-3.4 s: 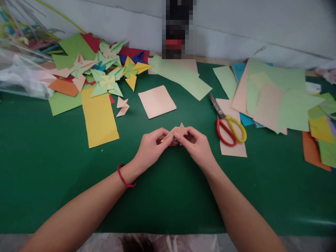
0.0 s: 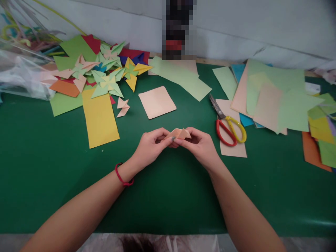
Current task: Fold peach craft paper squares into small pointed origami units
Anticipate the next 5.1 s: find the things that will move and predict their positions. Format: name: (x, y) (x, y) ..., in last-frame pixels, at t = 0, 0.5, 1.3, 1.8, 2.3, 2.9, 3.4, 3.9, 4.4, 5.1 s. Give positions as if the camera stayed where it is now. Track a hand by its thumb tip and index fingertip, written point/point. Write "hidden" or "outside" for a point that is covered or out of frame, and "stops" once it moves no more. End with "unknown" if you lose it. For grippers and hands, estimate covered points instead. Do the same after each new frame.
left hand: (175, 139)/(175, 141) (176, 140)/(175, 137) (170, 133)/(173, 133) (172, 138)/(173, 135) (172, 136)/(171, 128) (175, 137)/(175, 140) (175, 137)/(175, 140) (175, 137)/(176, 140) (176, 139)/(176, 141) (173, 133)/(175, 144)
right hand: (177, 141)/(184, 143) (181, 134)/(188, 140) (182, 133)/(191, 140) (181, 134)/(185, 139) (180, 134)/(187, 141) (178, 135)/(181, 136) (178, 135)/(185, 142) (177, 136)/(184, 142) (179, 135)/(185, 140) (180, 134)/(186, 140)

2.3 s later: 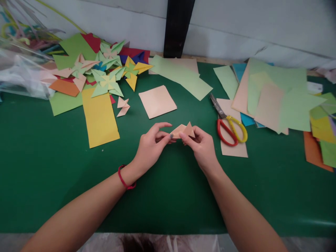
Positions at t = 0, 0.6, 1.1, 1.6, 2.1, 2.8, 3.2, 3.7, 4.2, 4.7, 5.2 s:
left hand: (173, 135)/(172, 128) (176, 136)/(176, 140) (176, 136)/(176, 140) (176, 136)/(177, 140) (177, 138)/(177, 140) (174, 133)/(175, 143) (177, 138)/(174, 141) (172, 132)/(176, 140) (170, 131)/(176, 127) (178, 139)/(178, 133) (174, 134)/(176, 141)
right hand: (181, 133)/(188, 140) (178, 135)/(182, 135) (179, 135)/(186, 141) (178, 135)/(185, 141) (180, 134)/(186, 140) (181, 133)/(187, 139) (180, 134)/(186, 140) (181, 133)/(187, 139) stops

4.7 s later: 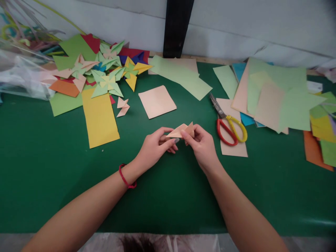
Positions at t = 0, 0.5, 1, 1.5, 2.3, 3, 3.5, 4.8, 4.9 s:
folded peach paper origami unit: (180, 132) (180, 132) (180, 132) (179, 133) (179, 134) (178, 136) (177, 135) (181, 143) (180, 142)
left hand: (177, 139)/(177, 133) (174, 134)/(176, 141) (176, 136)/(173, 149) (177, 138)/(176, 145) (177, 140)/(178, 143) (178, 143)/(176, 148) (177, 143)/(176, 145) (179, 148)/(178, 152) (177, 143)/(175, 148)
right hand: (181, 131)/(189, 138) (180, 133)/(188, 140) (181, 133)/(189, 140) (180, 134)/(186, 140) (179, 136)/(184, 141) (177, 138)/(187, 144) (178, 136)/(184, 142) (184, 144)/(190, 150) (182, 143)/(189, 150)

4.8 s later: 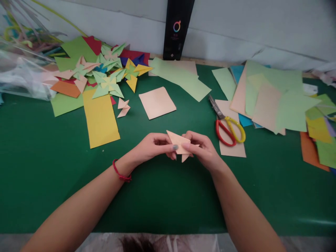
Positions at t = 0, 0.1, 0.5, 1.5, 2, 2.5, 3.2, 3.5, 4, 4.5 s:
folded peach paper origami unit: (181, 143) (180, 142) (177, 138) (180, 130) (180, 134) (177, 134) (173, 131) (175, 131) (175, 132) (173, 136)
left hand: (178, 148)/(177, 152) (177, 143)/(175, 148) (177, 143)/(170, 154) (176, 141)/(177, 139) (176, 141)/(177, 138) (171, 136)/(173, 129) (168, 131)/(171, 135) (171, 133)/(171, 130) (168, 131)/(170, 130) (170, 130)/(170, 133)
right hand: (183, 144)/(189, 150) (182, 143)/(188, 150) (179, 141)/(183, 148) (182, 134)/(183, 141) (183, 133)/(182, 140) (179, 136)/(179, 141) (176, 138)/(175, 144) stops

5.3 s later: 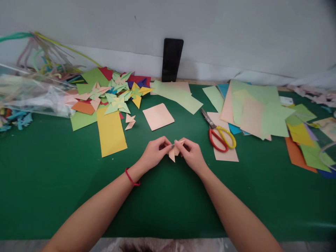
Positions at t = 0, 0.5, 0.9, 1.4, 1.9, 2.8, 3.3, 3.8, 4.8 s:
folded peach paper origami unit: (174, 150) (174, 152) (173, 147) (163, 139) (160, 134) (161, 133) (160, 133) (160, 133) (175, 148)
left hand: (173, 145)/(171, 149) (172, 147)/(172, 150) (170, 143)/(171, 146) (160, 137)/(163, 140) (157, 132)/(160, 133) (156, 132)/(159, 133) (156, 132)/(159, 133) (156, 132)/(160, 132) (173, 143)/(173, 145)
right hand: (176, 142)/(178, 152) (180, 139)/(177, 150) (194, 135)/(191, 133) (195, 115)/(196, 114) (166, 80)/(174, 72) (166, 75)/(170, 72) (171, 64)/(172, 69) (171, 65)/(173, 66) (174, 139)/(177, 144)

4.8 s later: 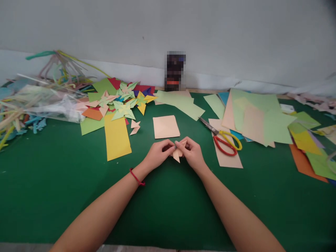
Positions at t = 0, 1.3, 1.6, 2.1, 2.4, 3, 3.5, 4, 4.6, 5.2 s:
folded peach paper origami unit: (178, 152) (175, 142) (173, 147) (173, 150) (174, 148) (178, 149) (178, 151) (178, 151) (178, 149) (180, 146)
left hand: (176, 147)/(177, 150) (174, 143)/(174, 150) (175, 144)/(173, 149) (173, 144)/(167, 149) (176, 146)/(173, 148) (177, 145)/(173, 152) (177, 146)/(175, 149) (176, 143)/(173, 147) (174, 143)/(173, 144) (179, 150)/(177, 149)

